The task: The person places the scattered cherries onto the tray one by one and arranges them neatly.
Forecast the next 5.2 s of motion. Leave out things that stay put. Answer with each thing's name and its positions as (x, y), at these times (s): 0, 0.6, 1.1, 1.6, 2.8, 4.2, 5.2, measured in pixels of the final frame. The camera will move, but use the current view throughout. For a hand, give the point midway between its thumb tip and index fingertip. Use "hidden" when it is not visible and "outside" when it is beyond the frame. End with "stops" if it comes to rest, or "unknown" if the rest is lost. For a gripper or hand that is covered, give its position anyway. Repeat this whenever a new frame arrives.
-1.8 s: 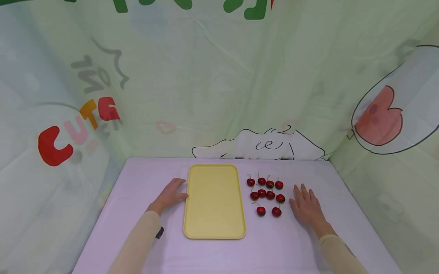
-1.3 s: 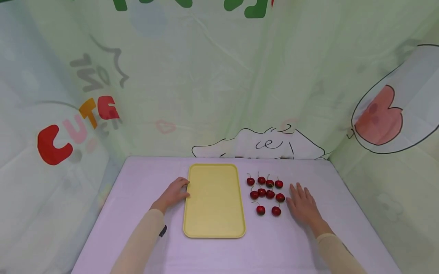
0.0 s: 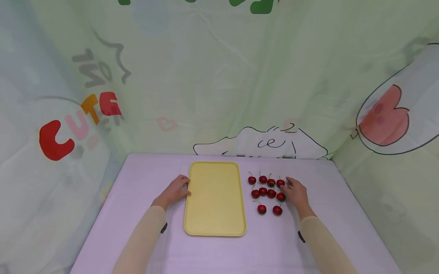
red cherry: (280, 183) (280, 180) (260, 167) (239, 166) (208, 173) (201, 173) (201, 173)
right hand: (294, 182) (289, 178) (269, 166) (248, 165) (216, 172) (215, 169) (244, 166)

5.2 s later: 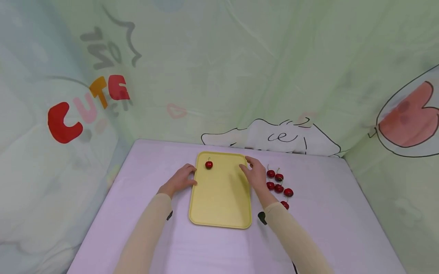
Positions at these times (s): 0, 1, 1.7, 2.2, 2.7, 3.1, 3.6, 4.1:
red cherry: (279, 177) (279, 177) (279, 177) (279, 177) (278, 177) (280, 175) (276, 168) (260, 162)
right hand: (253, 160) (287, 166) (297, 173) (294, 174) (290, 174) (290, 172) (286, 165) (271, 160)

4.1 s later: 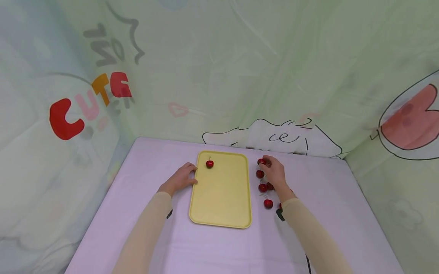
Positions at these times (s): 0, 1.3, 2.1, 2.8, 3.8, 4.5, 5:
red cherry: (261, 162) (232, 165) (226, 166) stops
right hand: (272, 160) (241, 163) (236, 164) (234, 164) (262, 162) (281, 167) (287, 168)

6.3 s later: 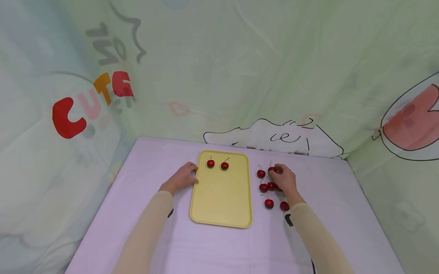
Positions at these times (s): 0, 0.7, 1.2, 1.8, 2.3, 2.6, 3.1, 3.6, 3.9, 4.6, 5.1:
red cherry: (272, 170) (258, 164) (245, 164) (238, 166) stops
right hand: (283, 168) (270, 162) (257, 162) (249, 164) (248, 165) (248, 164) (250, 164) (255, 163) (263, 163) (288, 170) (296, 176)

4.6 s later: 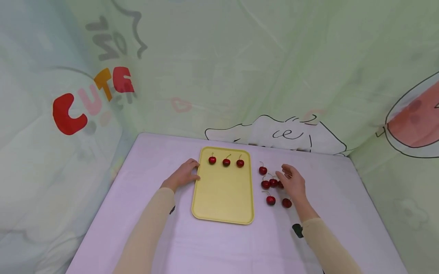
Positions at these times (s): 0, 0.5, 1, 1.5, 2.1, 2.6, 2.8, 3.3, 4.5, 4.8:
red cherry: (291, 190) (291, 190) (291, 190) (291, 189) (292, 187) (287, 177) (279, 173) (261, 167) (219, 168) (216, 171)
right hand: (290, 168) (298, 173) (306, 181) (303, 186) (304, 184) (299, 174) (290, 170) (271, 165) (230, 167) (226, 169)

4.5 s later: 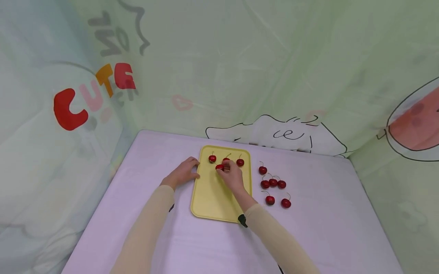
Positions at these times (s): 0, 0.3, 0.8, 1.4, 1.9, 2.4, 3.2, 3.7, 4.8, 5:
red cherry: (219, 167) (216, 170) (213, 171) stops
right hand: (230, 166) (227, 168) (223, 169) (221, 169) (225, 168) (237, 171) (258, 178) (276, 180) (295, 180) (294, 180)

